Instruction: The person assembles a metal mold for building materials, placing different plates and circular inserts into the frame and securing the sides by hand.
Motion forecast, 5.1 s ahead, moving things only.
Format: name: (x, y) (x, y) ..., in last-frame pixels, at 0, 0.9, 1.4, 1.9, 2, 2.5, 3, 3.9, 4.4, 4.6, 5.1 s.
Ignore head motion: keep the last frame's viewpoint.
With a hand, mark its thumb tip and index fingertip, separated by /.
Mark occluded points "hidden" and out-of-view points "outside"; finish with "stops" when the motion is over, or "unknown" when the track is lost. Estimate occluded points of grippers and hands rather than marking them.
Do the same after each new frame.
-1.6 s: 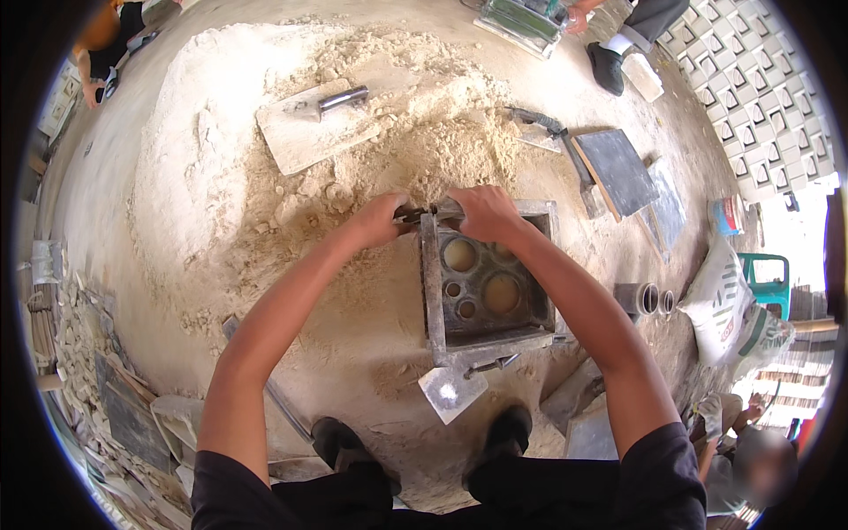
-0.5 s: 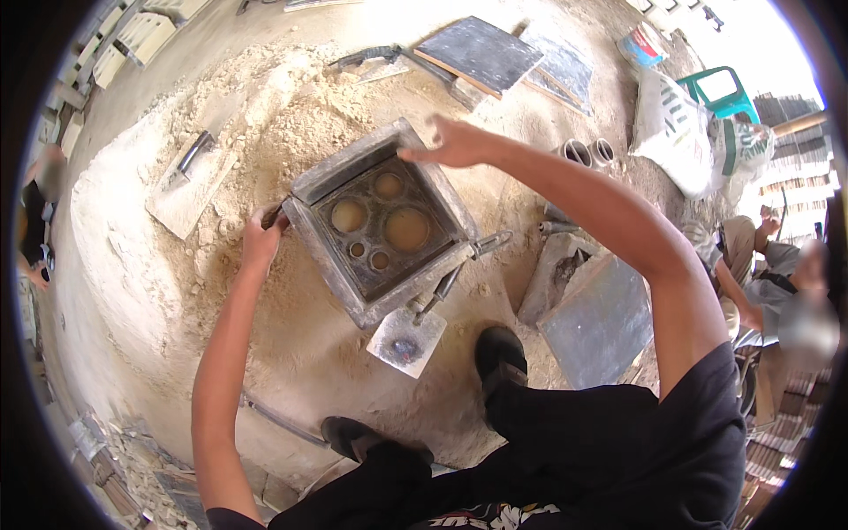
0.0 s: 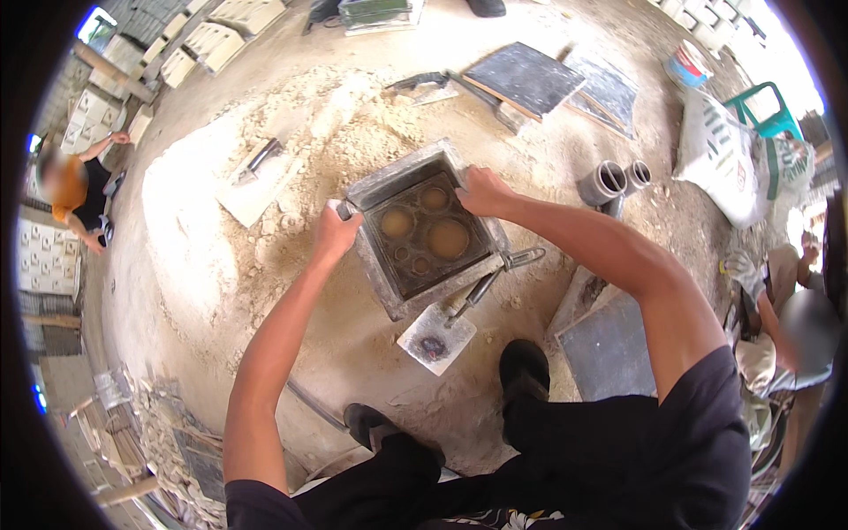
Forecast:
L-shaped metal mold half with latch: (440, 154) (433, 145) (460, 103) (405, 128) (403, 122) (424, 128) (489, 94) (439, 153) (432, 146) (434, 121) (455, 135)
L-shaped metal mold half with latch: (396, 306) (391, 322) (387, 338) (387, 338) (387, 338) (387, 338) (387, 338) (384, 306) (388, 306) (391, 307) (394, 288)
left hand: (358, 215)/(346, 212) (379, 265)/(359, 246) (316, 194)/(330, 199) (341, 173)/(337, 163) (344, 163)/(333, 153) (461, 262)/(455, 197) (362, 267)/(331, 245) (377, 261)/(355, 232) (373, 254)/(353, 234) (375, 229)/(337, 192) (386, 273)/(387, 265)
right hand: (458, 192)/(469, 180) (460, 171)/(464, 161) (474, 148)/(479, 128) (495, 152)/(498, 117) (507, 131)/(510, 106) (453, 150)/(450, 150) (501, 123)/(502, 109) (457, 180)/(453, 163) (450, 161)/(450, 147) (449, 139)/(448, 131) (461, 137)/(479, 121)

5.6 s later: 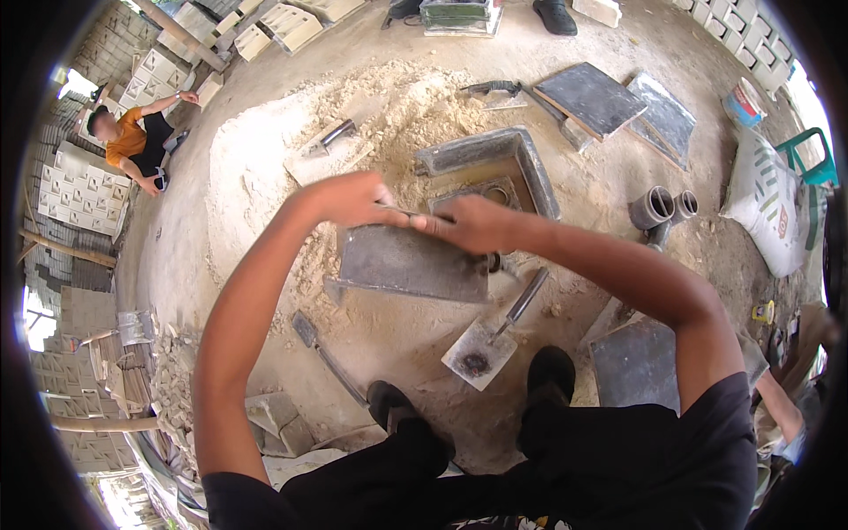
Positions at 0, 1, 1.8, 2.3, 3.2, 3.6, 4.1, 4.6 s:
L-shaped metal mold half with latch: (513, 146) (513, 146) (513, 146) (510, 144) (501, 149) (516, 151) (517, 158) (531, 158)
L-shaped metal mold half with latch: (404, 258) (403, 274) (421, 300) (440, 295) (440, 291) (442, 292) (448, 307) (459, 309)
left hand: (398, 226)/(364, 226) (391, 256)/(404, 257) (419, 250)/(414, 249) (435, 245)/(427, 244) (425, 219)/(394, 190) (404, 213)/(378, 199) (411, 196)/(414, 207) (417, 193)/(421, 201)
right hand: (421, 211)/(445, 220) (465, 286)/(458, 274) (489, 292)/(484, 277) (535, 187)/(549, 194) (518, 192)/(529, 173) (543, 196)/(544, 170) (546, 207)/(549, 172) (554, 211)/(561, 177)

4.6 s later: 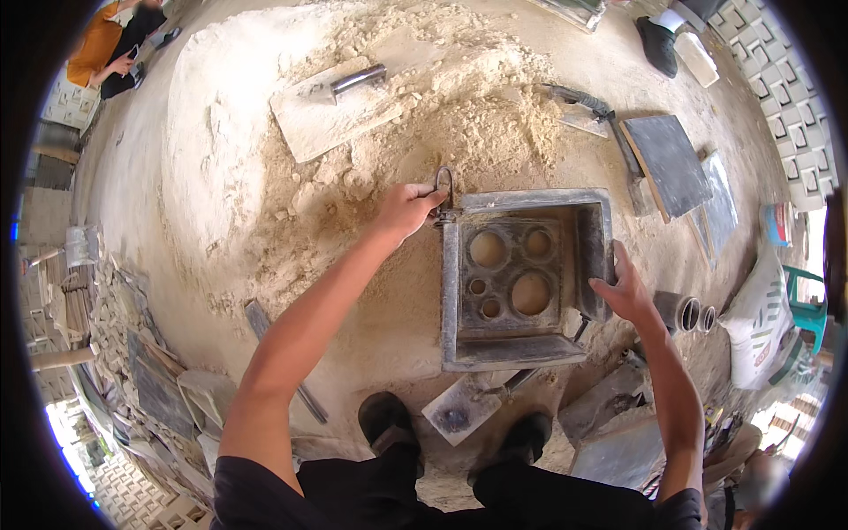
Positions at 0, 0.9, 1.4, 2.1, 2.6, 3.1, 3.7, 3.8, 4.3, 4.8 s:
L-shaped metal mold half with latch: (592, 207) (585, 203) (577, 199) (576, 199) (576, 197) (579, 200) (589, 210) (589, 210) (585, 200) (579, 203)
L-shaped metal mold half with latch: (454, 355) (447, 351) (442, 350) (430, 346) (420, 339) (425, 332) (444, 335) (447, 336) (454, 332) (447, 335)
left hand: (444, 195)/(445, 204) (420, 173)/(424, 178) (436, 220)/(416, 207) (443, 273)/(432, 241) (426, 267)/(413, 236) (436, 261)/(422, 232) (455, 263)/(435, 231) (456, 262)/(435, 233) (408, 228)/(419, 194) (460, 293)/(442, 275)
right hand: (594, 281)/(611, 241) (589, 282)/(607, 239) (586, 279)/(602, 243) (581, 281)/(598, 250) (550, 380)/(563, 372) (590, 338)/(593, 331) (619, 293)/(624, 289) (606, 277)/(616, 261) (578, 274)/(602, 240) (581, 284)/(590, 251)

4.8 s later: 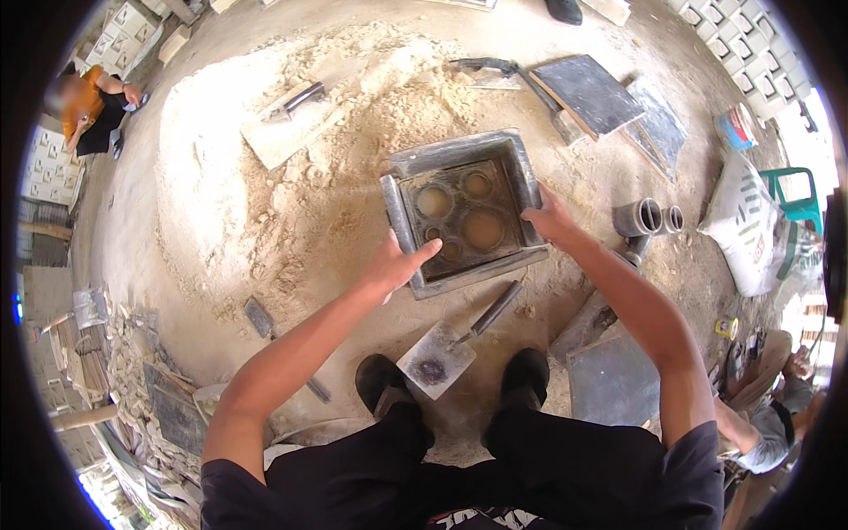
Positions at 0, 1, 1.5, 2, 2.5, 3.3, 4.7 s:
L-shaped metal mold half with latch: (420, 286) (432, 282) (440, 279) (414, 265) (417, 270) (424, 288) (415, 272)
left hand: (421, 242)/(406, 236) (424, 240)/(414, 225) (467, 276)/(461, 228) (466, 275)/(474, 266) (464, 282)/(473, 265) (418, 220)/(392, 203) (492, 280)/(496, 253)
right hand: (531, 213)/(535, 186) (523, 216)/(532, 186) (560, 226)/(546, 216) (523, 220)/(530, 189) (523, 223)/(534, 182) (512, 176)/(523, 142) (514, 211)/(520, 202)

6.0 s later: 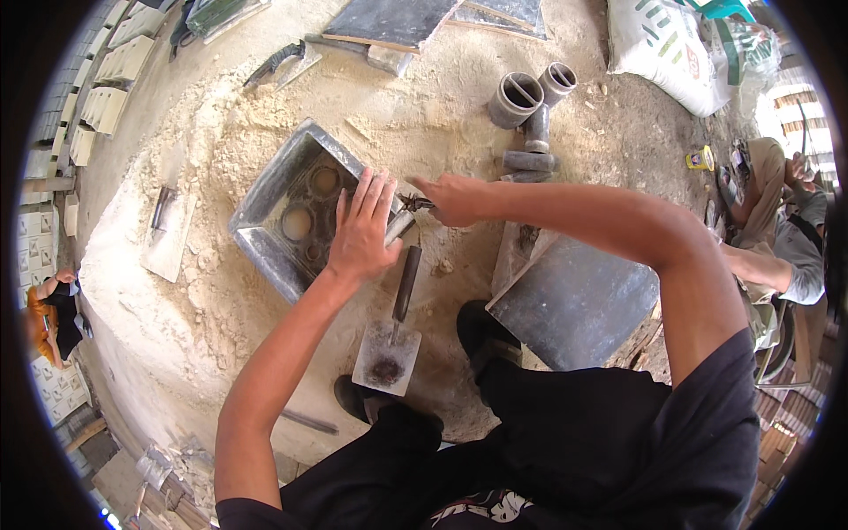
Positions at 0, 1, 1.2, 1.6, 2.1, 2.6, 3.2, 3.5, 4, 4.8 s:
L-shaped metal mold half with latch: (301, 291) (301, 291) (301, 291) (301, 292) (301, 290) (303, 291) (303, 290) (301, 289) (317, 308) (354, 284)
right hand: (440, 211)/(429, 194) (424, 214)/(414, 191) (421, 214)/(417, 190) (419, 214)/(414, 191) (418, 216)/(423, 190) (419, 216)/(425, 192) (417, 225)/(430, 207) (414, 234)/(432, 214) (439, 229)/(455, 220) (346, 134)/(326, 101)

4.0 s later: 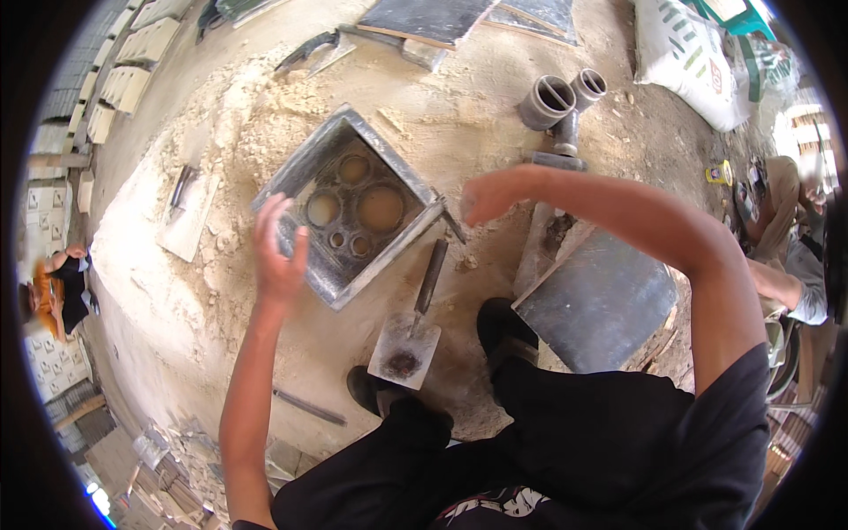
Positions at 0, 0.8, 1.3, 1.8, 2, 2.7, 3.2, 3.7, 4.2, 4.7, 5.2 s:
L-shaped metal mold half with latch: (344, 118) (341, 123) (301, 158) (297, 159) (299, 154) (303, 149) stops
L-shaped metal mold half with latch: (335, 297) (372, 276) (376, 278) (382, 276) (379, 279) (371, 286) stops
left hand: (304, 228)/(287, 198) (295, 229)/(284, 218) (306, 229)/(308, 230) (314, 223)/(317, 229) (298, 235)/(299, 233) (291, 236)/(284, 222) (289, 232)/(280, 222) (288, 231)/(277, 219) (290, 229)/(280, 222) (289, 231)/(278, 224) (286, 227)/(273, 225)
right hand: (462, 225)/(477, 217) (373, 126)/(354, 91) (326, 156)/(302, 137) (314, 176)/(298, 150) (312, 178)/(295, 153) (314, 182)/(297, 159) (313, 183)/(293, 156) (314, 185)/(297, 156) (315, 185)/(297, 158) (312, 182)/(300, 162) (306, 177)/(298, 166)

